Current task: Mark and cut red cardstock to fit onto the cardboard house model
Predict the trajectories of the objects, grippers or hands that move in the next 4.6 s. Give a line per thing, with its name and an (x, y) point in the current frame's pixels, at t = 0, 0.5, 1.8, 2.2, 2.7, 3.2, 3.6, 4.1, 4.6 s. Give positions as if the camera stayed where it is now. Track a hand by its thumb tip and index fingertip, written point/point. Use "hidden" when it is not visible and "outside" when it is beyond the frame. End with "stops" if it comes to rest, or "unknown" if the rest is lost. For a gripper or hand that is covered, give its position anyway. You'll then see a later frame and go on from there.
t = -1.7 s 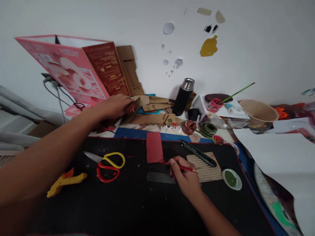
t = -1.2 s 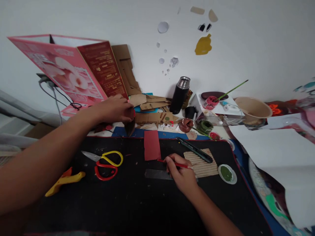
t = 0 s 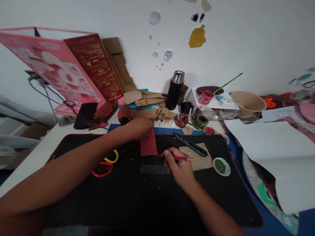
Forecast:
red cardstock piece: (148, 142) (149, 145) (120, 114) stops
left hand: (148, 134)/(150, 129) (147, 137)/(151, 127) (121, 103)/(126, 104) stops
right hand: (164, 150)/(163, 160) (164, 149)/(164, 159) (160, 153)/(160, 162) stops

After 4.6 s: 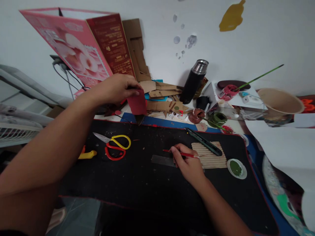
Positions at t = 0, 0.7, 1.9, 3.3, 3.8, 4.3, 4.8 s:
red cardstock piece: (137, 102) (137, 102) (120, 93) (145, 127) (161, 144) (133, 103) (139, 100)
red pencil: (181, 153) (180, 152) (169, 128) stops
scissors with red and yellow handles: (112, 144) (112, 144) (112, 144) (160, 143) (160, 140) (166, 141) (164, 141)
left hand: (139, 92)/(142, 92) (139, 92)/(142, 92) (108, 81)/(112, 78) (133, 112)/(134, 112) (152, 122)/(152, 121) (130, 85)/(127, 83) (138, 81)/(137, 80)
right hand: (171, 147)/(171, 156) (172, 145)/(170, 153) (124, 155)/(128, 148) (151, 138)/(156, 134) (155, 142)/(153, 137) (168, 144)/(154, 136) (161, 142)/(154, 140)

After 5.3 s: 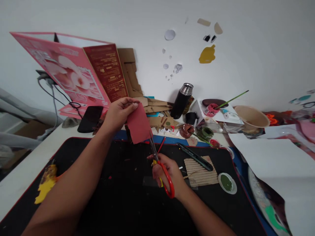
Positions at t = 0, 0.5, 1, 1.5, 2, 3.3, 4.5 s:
right hand: (151, 163)/(147, 160) (152, 162)/(147, 159) (152, 161)/(147, 160) stops

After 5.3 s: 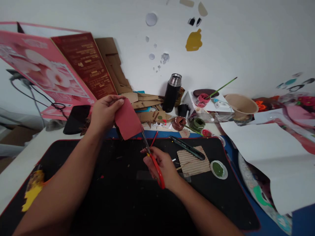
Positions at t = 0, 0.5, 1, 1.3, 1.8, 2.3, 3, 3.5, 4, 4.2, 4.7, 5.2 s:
red cardstock piece: (127, 119) (128, 120) (129, 120) (130, 121) (131, 120) (132, 121) (130, 120) (133, 122) (134, 123) (133, 123) (131, 123) (134, 125)
right hand: (141, 157)/(139, 154) (141, 157)/(139, 154) (143, 154)/(141, 155) (144, 153)/(143, 156) (145, 151)/(145, 156) (144, 152)/(146, 158) (145, 157)/(142, 155) (145, 153)/(149, 162) (146, 153)/(149, 162) (146, 154)/(150, 163) (142, 157)/(146, 162) (144, 155)/(147, 162)

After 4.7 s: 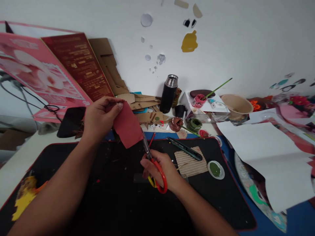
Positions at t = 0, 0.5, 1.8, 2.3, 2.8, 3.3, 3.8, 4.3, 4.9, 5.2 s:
red cardstock piece: (127, 125) (131, 127) (131, 127) (134, 130) (141, 131) (120, 114) (125, 119) (130, 123) (134, 126) (134, 126)
scissors with red and yellow handles: (151, 159) (152, 159) (155, 156) (156, 153) (160, 151) (146, 166) (144, 167) stops
left hand: (122, 104)/(123, 102) (126, 107)/(128, 105) (127, 108)/(128, 106) (131, 109)/(132, 108) (137, 113)/(140, 110) (110, 100)/(109, 96) (116, 102)/(116, 98) (125, 106)/(126, 101) (130, 109)/(132, 103) (130, 109)/(133, 104)
right hand: (139, 160)/(143, 165) (141, 157)/(145, 164) (145, 153)/(148, 161) (148, 149)/(147, 154) (150, 147)/(150, 154) (141, 172)/(131, 163) (134, 172)/(130, 169) (131, 174)/(130, 171) stops

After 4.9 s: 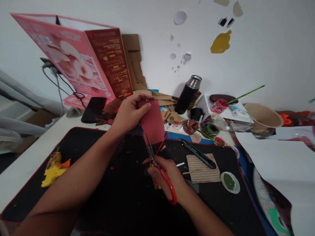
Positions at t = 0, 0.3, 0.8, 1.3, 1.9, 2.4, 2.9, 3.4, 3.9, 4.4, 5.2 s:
right hand: (145, 168)/(142, 166) (146, 166)/(142, 166) (146, 167)/(142, 166) (145, 167)/(142, 166) (145, 166)/(142, 165) (146, 166)/(143, 166) (146, 166)/(143, 166) (146, 165)/(143, 166) (145, 165)/(144, 168) (146, 165)/(148, 174) (149, 164)/(153, 174)

